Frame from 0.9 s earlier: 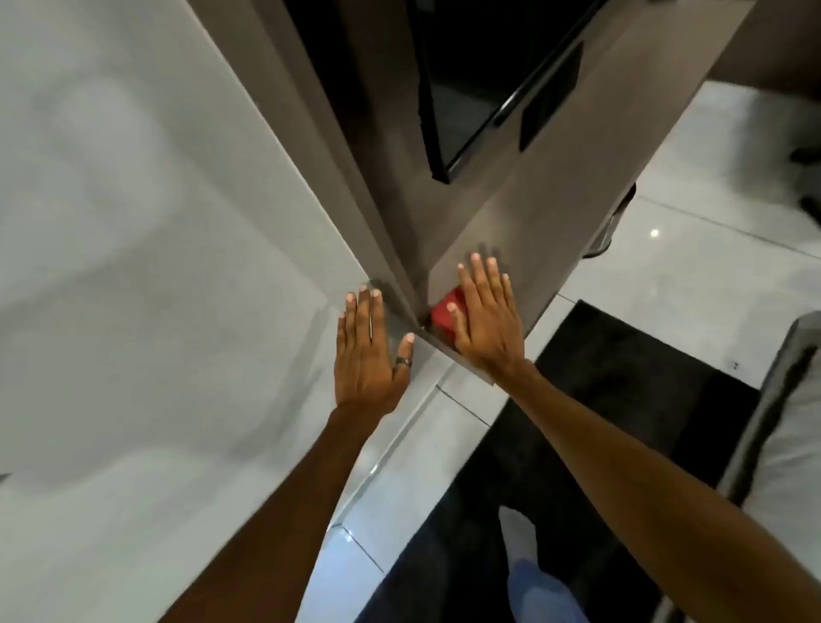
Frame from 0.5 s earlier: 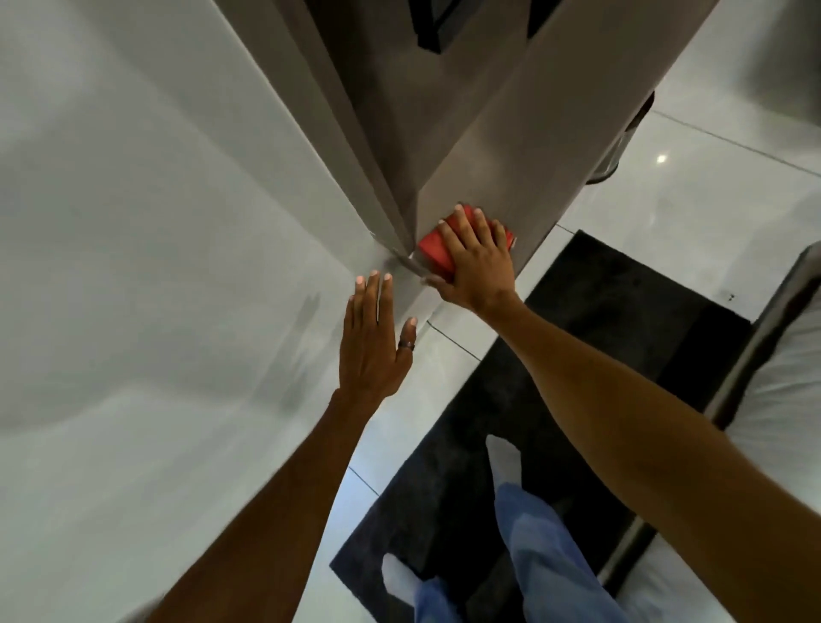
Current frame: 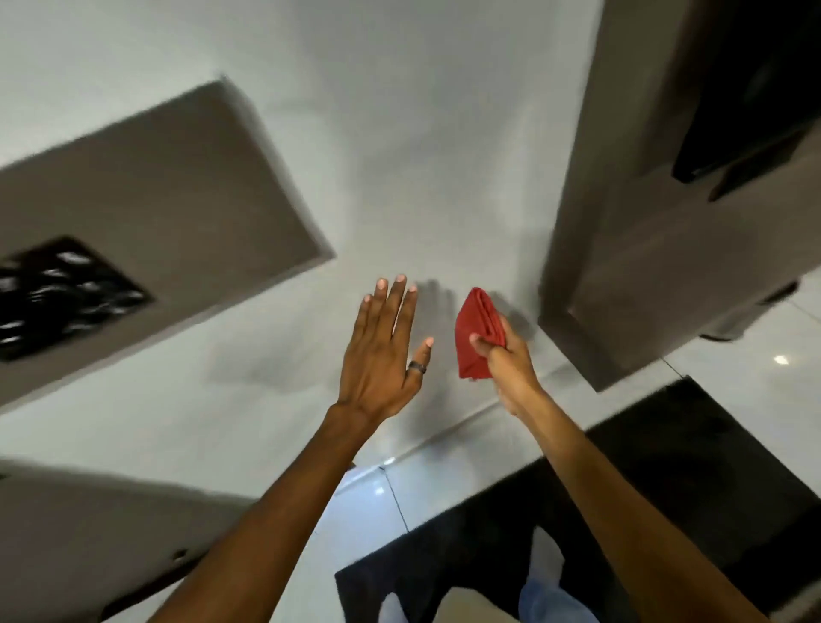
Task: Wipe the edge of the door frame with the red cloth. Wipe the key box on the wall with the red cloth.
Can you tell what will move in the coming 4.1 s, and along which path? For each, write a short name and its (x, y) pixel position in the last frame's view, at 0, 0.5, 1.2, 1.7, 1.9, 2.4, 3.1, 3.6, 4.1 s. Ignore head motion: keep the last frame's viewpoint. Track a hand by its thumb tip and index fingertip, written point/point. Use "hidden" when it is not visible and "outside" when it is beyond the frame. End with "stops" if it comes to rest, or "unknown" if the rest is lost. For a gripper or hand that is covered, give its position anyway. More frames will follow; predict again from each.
red cloth: (478, 333) (73, 286) (59, 284) (69, 285) (49, 286) (41, 272) (84, 298) (67, 278) (81, 289)
left hand: (426, 336)/(408, 286) outside outside outside outside outside outside outside outside
right hand: (468, 336)/(483, 305) (94, 320)/(42, 244) (29, 299)/(5, 248) (56, 297)/(23, 251) (22, 312)/outside (6, 287)/outside (57, 318)/(41, 279) (54, 293)/(15, 254) (79, 307)/(40, 278)

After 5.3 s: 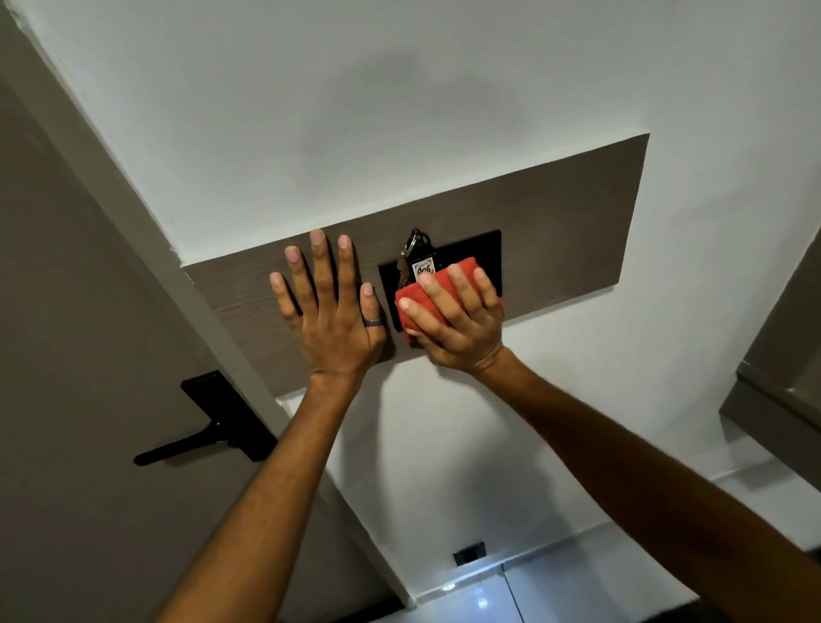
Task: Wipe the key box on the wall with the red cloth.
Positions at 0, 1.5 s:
red cloth: (444, 298) (724, 400)
left hand: (361, 283)/(333, 239) (664, 378)/(645, 336)
right hand: (410, 315)/(407, 280) (754, 379)/(721, 374)

